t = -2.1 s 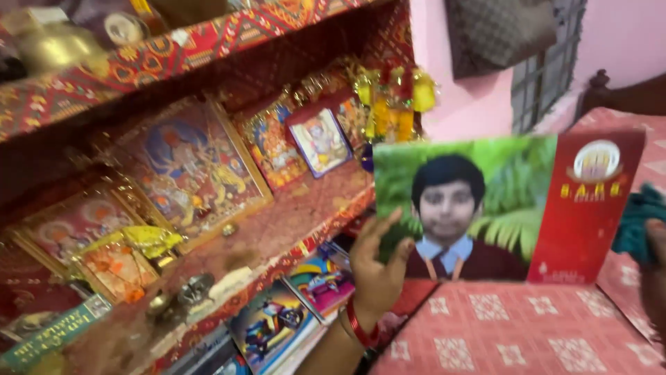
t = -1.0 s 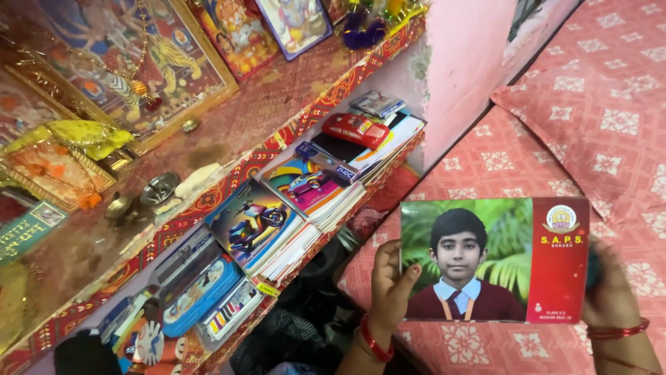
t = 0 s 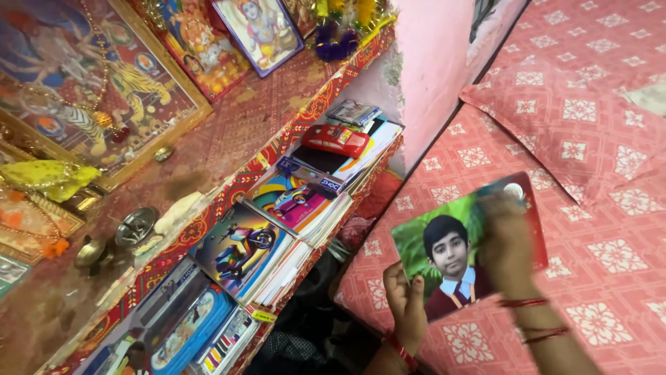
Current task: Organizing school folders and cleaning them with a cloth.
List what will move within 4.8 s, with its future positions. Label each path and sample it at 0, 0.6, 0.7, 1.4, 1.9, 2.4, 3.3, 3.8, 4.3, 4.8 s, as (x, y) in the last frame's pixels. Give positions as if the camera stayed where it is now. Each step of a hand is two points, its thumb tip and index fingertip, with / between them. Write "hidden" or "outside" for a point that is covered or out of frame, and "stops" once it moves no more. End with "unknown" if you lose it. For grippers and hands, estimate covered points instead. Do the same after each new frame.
green and red school photo folder: (470, 248) (476, 221) (479, 224) (499, 247) (507, 250) (512, 249) (464, 235) (447, 232) (439, 224) (443, 216)
teal cleaning cloth: (485, 206) (436, 269) (478, 271) (608, 223) (582, 186) (443, 220) (470, 254) (474, 224) (448, 241) (436, 234)
left hand: (418, 279)/(404, 263) (414, 265)/(398, 251) (409, 262)/(393, 248) (434, 275)/(420, 258) (444, 279)/(430, 262) (442, 262)/(428, 244) (401, 270)/(386, 257) (392, 269)/(376, 255) (387, 266)/(370, 254) (389, 257)/(374, 246)
right hand: (492, 229)/(481, 202) (474, 285)/(456, 264) (483, 294)/(460, 273) (605, 241)/(594, 216) (583, 214)/(577, 188) (463, 253)/(446, 223) (482, 286)/(460, 263) (494, 251)/(480, 225) (462, 269)/(444, 246) (443, 271)/(428, 249)

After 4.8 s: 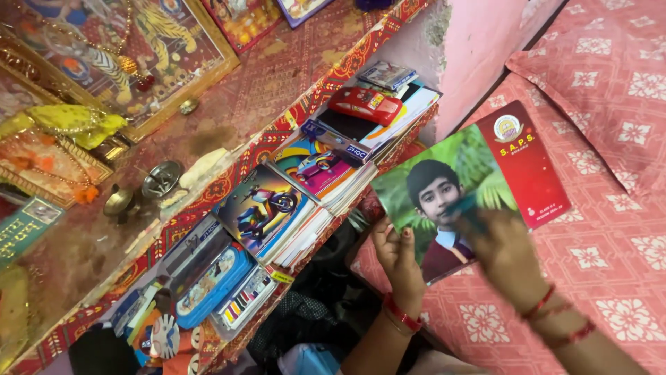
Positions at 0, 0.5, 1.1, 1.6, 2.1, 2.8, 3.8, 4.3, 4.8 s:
green and red school photo folder: (470, 193) (471, 180) (487, 187) (516, 204) (505, 208) (485, 210) (487, 207) (520, 231) (515, 241)
teal cleaning cloth: (461, 211) (464, 214) (564, 197) (634, 227) (617, 229) (525, 215) (506, 214) (545, 185) (591, 161)
left hand: (407, 231)/(392, 219) (411, 215)/(396, 202) (419, 211)/(406, 196) (437, 222)/(419, 200) (427, 230)/(409, 212) (429, 243)/(436, 239) (433, 237)/(441, 231) (463, 261)/(466, 246) (465, 271)/(468, 257)
right hand: (464, 251)/(451, 226) (474, 232)/(464, 205) (581, 211)/(571, 193) (623, 216)/(619, 209) (609, 218)/(606, 210) (525, 240)/(522, 216) (499, 251)/(491, 220) (545, 204)/(555, 175) (571, 182)/(562, 166)

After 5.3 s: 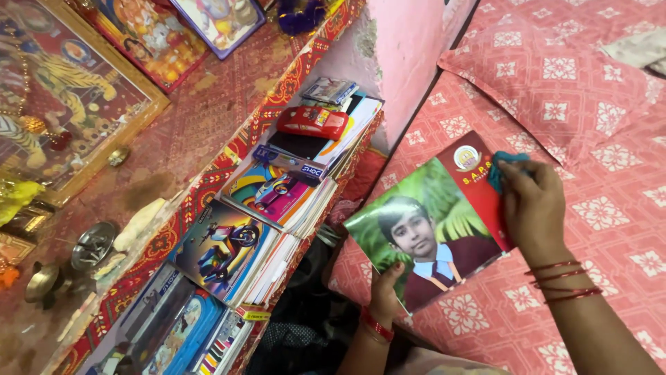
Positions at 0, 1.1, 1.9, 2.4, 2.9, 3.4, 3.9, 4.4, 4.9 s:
green and red school photo folder: (437, 221) (424, 208) (442, 214) (444, 243) (441, 253) (439, 266) (441, 274) (452, 273) (465, 279)
teal cleaning cloth: (504, 168) (451, 248) (400, 274) (492, 226) (475, 184) (515, 250) (514, 267) (527, 278) (537, 288)
left hand: (398, 265)/(399, 253) (389, 250)/(394, 243) (370, 253)/(401, 254) (394, 261)/(409, 268) (398, 276)/(402, 266) (362, 266)/(392, 265) (374, 264)/(384, 270) (400, 263)/(409, 261) (399, 281)/(410, 280)
right hand: (497, 176)/(485, 178) (458, 259)/(450, 266) (415, 300)/(393, 280) (491, 250)/(476, 230) (479, 198)/(471, 183) (502, 244)/(505, 235) (497, 258)/(500, 250) (512, 259)/(512, 264) (526, 267)/(525, 270)

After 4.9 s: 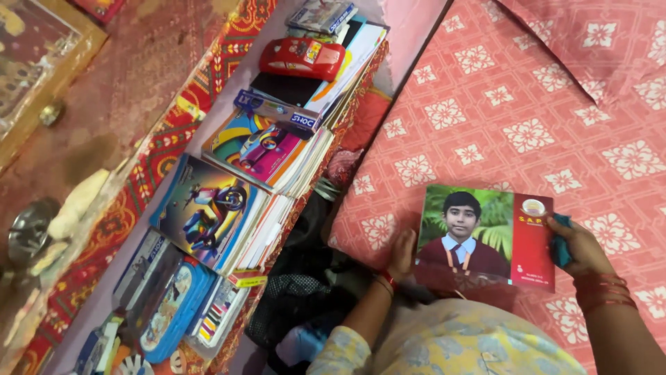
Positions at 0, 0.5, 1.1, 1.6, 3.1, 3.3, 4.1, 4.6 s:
green and red school photo folder: (485, 239) (518, 237) (543, 254) (557, 267) stops
light blue and maroon school photo card: (447, 293) (432, 311) (396, 233) (414, 229) (473, 186) (481, 184) (491, 188) (500, 184)
teal cleaning cloth: (560, 240) (586, 268) (612, 307) (578, 276) (436, 214) (480, 177) (420, 219) (432, 230)
left hand: (408, 232)/(421, 231) (413, 302)/(415, 298) (389, 206)/(389, 193) (368, 224)/(348, 207) (398, 197)/(417, 183) (405, 198)/(422, 183) (387, 177)/(432, 178) (397, 179)/(433, 175)
right hand: (551, 218)/(548, 221) (583, 247)/(582, 254) (608, 284)/(611, 294) (579, 267)/(579, 269) (451, 226)/(442, 215) (472, 199)/(463, 182) (431, 237)/(412, 215) (443, 245)/(425, 230)

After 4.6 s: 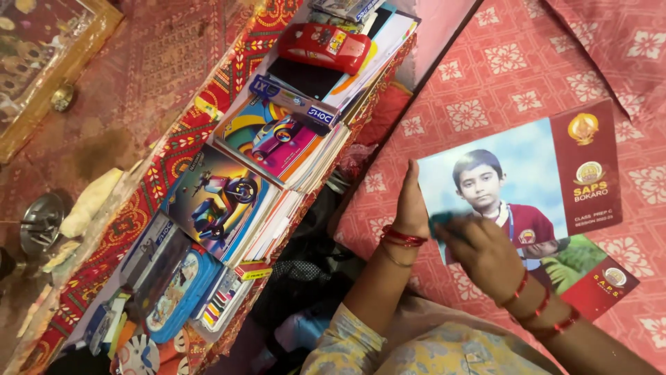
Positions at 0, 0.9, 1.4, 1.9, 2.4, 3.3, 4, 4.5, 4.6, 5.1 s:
light blue and maroon school photo card: (520, 182) (521, 201) (516, 205) (527, 209) (519, 190) (487, 178) (484, 192) (488, 204) (488, 206) (489, 190)
teal cleaning cloth: (445, 224) (483, 161) (471, 152) (434, 192) (467, 153) (591, 132) (458, 190) (450, 186) (448, 183) (437, 187)
left hand: (413, 170)/(451, 168) (430, 161)/(464, 159) (442, 218)/(453, 176) (443, 216)/(449, 180) (444, 217)/(447, 174) (413, 218)/(411, 184) (428, 226)/(439, 220) (436, 242)/(437, 232) (432, 239)/(435, 230) (420, 216)/(433, 206)
right hand: (455, 240)/(438, 223) (491, 166)/(489, 151) (479, 169)/(477, 157) (452, 197)/(445, 187) (475, 170)/(463, 154) (595, 111)/(606, 101) (469, 200)/(465, 183) (470, 199)/(462, 184) (468, 199)/(461, 186) (447, 202)/(441, 184)

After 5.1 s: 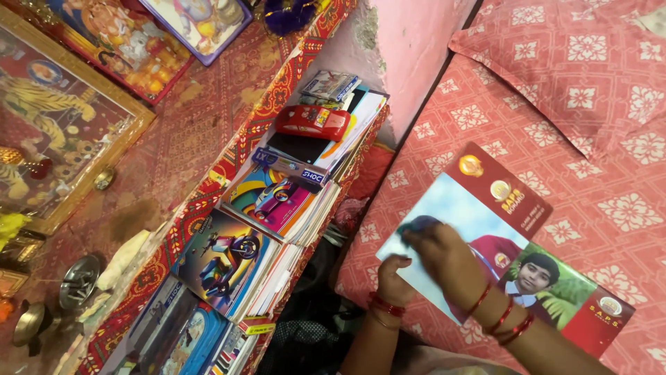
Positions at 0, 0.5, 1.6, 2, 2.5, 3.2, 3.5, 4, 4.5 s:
light blue and maroon school photo card: (465, 231) (445, 209) (453, 240) (431, 287) (416, 287) (409, 274) stops
teal cleaning cloth: (413, 230) (427, 253) (416, 286) (473, 291) (443, 307) (411, 265) (401, 315) (413, 316) (409, 308)
left hand: (406, 261)/(417, 250) (394, 248)/(411, 215) (397, 236)/(412, 233) (401, 264)/(404, 266) (380, 282)/(363, 259) (387, 310)/(374, 287) (385, 308)/(372, 285) (390, 302)/(377, 279) (394, 309)/(376, 280)
right hand: (424, 244)/(415, 227) (441, 261)/(432, 248) (429, 298)/(413, 287) (481, 300)/(474, 288) (450, 318)/(440, 304) (413, 277)/(405, 268) (411, 322)/(399, 312) (419, 324)/(412, 311) (417, 318)/(407, 305)

